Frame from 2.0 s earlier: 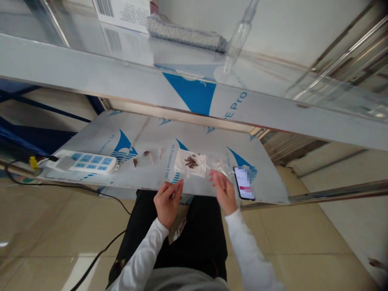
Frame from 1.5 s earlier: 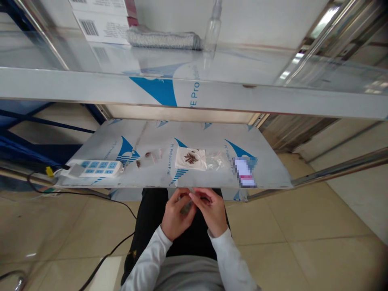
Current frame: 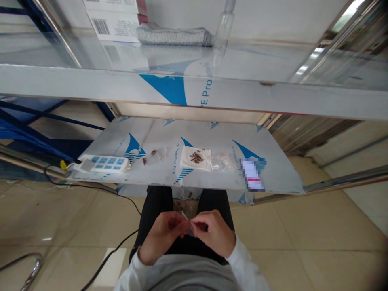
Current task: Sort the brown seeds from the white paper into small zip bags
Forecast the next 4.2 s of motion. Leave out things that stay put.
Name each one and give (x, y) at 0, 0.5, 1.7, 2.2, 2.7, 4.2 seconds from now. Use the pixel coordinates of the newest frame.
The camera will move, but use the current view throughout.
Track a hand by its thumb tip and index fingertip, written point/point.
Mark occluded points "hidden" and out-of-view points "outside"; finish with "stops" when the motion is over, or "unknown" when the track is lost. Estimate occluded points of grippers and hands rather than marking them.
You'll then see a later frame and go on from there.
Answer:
small clear zip bag: (187, 224) (192, 214) (192, 153) (207, 155) (222, 158) hidden
small clear zip bag: (151, 160) (151, 160) (151, 160) (149, 160) hidden (194, 219)
left hand: (188, 220)/(186, 230) (187, 208)/(187, 215) (160, 213)/(159, 225) (158, 160)/(156, 160) unknown
right hand: (194, 221)/(191, 233) (188, 239)/(189, 193) (197, 156)/(193, 154) (206, 159)/(210, 150) (221, 160)/(230, 150) (203, 220)/(202, 218)

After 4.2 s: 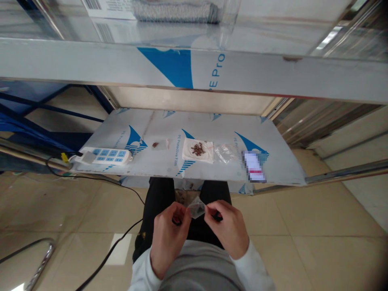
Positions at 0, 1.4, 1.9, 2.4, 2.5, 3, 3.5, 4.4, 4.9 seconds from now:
small clear zip bag: (196, 209) (197, 148) (196, 148) (210, 146) (220, 152) hidden hidden hidden hidden
small clear zip bag: (161, 145) (161, 145) (161, 145) (161, 145) (160, 144) (186, 165) (200, 193) (206, 161) (196, 144)
left hand: (191, 209)/(188, 216) (165, 200)/(169, 207) (165, 185)/(167, 190) (170, 145)/(166, 145) (168, 145)/(166, 145) (184, 159)/(183, 161) (198, 198)/(196, 205) (171, 193)/(172, 200) (168, 195)/(169, 200)
right hand: (206, 210)/(204, 208) (201, 150)/(196, 146) (199, 149)/(195, 146) (210, 152)/(209, 139) (218, 151)/(221, 137) (216, 161)/(212, 160) (208, 196)/(208, 203) (200, 168)/(201, 160) (200, 151)/(197, 146)

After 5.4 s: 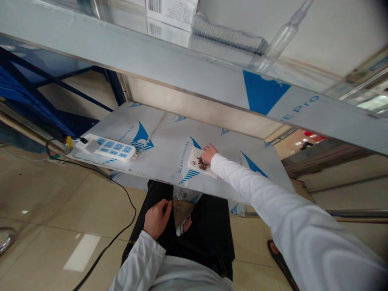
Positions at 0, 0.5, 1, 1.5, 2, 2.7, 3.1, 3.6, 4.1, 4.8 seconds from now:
small clear zip bag: (203, 155) (244, 168) hidden hidden hidden hidden hidden hidden hidden hidden
bunch of empty clear zip bags: (231, 171) (231, 171) (180, 207) (173, 212) (181, 208) (205, 182) (193, 198) (191, 196) stops
left hand: (171, 202)/(169, 209) (172, 203)/(170, 208) (188, 197)/(189, 193) (183, 206)/(183, 202) (193, 200)/(191, 196) (222, 183)/(220, 178) (204, 193)/(202, 187) (198, 191)/(198, 186) (197, 189)/(195, 184) (196, 189)/(195, 184)
right hand: (202, 159)/(202, 160) (238, 165)/(248, 162) (210, 201)/(212, 180) (224, 174)/(228, 168) (242, 179)/(241, 174) (219, 198)/(217, 183) (238, 185)/(236, 181) (239, 185)/(236, 183) (220, 174)/(221, 172) (257, 177)/(248, 176)

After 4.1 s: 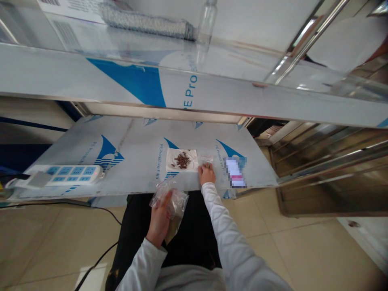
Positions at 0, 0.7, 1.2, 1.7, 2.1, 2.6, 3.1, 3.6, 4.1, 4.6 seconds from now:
bunch of empty clear zip bags: (170, 199) (170, 199) (188, 181) (154, 170) (130, 162) (132, 159) stops
small clear zip bag: hidden hidden hidden hidden hidden (115, 154) (160, 187) (162, 205) (165, 206) (171, 210)
right hand: (199, 167)/(201, 165) (229, 161)/(224, 162) (190, 194)/(189, 182) (185, 204)/(180, 193) (190, 219)/(182, 211) (188, 214)/(181, 207) (160, 185)/(159, 185) (172, 193)/(168, 197) (171, 205)/(167, 210) (177, 209)/(172, 206)

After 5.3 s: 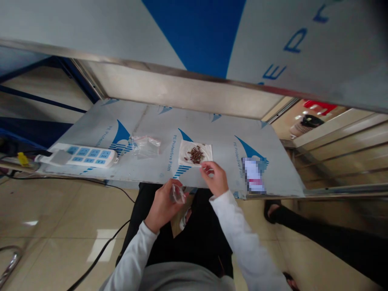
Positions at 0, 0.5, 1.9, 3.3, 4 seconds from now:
small clear zip bag: (178, 193) (180, 183) (183, 177) (184, 176) (177, 174)
left hand: (186, 195)/(182, 188) (189, 184)/(180, 177) (190, 178)/(183, 171) (190, 179)/(186, 170) (175, 165)/(176, 167)
right hand: (199, 171)/(198, 166) (198, 154)/(194, 152) (205, 158)/(204, 155) (191, 171)/(191, 171) (201, 160)/(199, 157)

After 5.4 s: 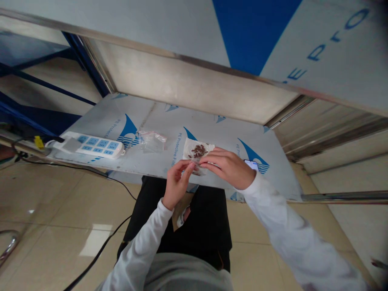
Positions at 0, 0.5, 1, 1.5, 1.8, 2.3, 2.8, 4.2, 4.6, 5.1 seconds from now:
small clear zip bag: (196, 169) (200, 173) (198, 180) (199, 184) (199, 187) (198, 198) (198, 201) (205, 197) (200, 196) (227, 163)
left hand: (194, 166)/(195, 165) (195, 170)/(196, 166) (196, 173)/(196, 174) (195, 183)/(195, 182) (192, 185)/(192, 185) (198, 197)/(197, 193) (198, 200)/(199, 196) (209, 195)/(211, 198) (191, 180)/(197, 189) (167, 146)/(161, 142)
right hand: (202, 166)/(197, 168) (209, 174)/(206, 173) (205, 177)/(205, 177) (207, 184)/(207, 181) (209, 188)/(208, 182) (203, 199)/(202, 197) (201, 201)/(200, 200) (212, 197)/(212, 199) (215, 190)/(212, 190) (233, 158)/(239, 155)

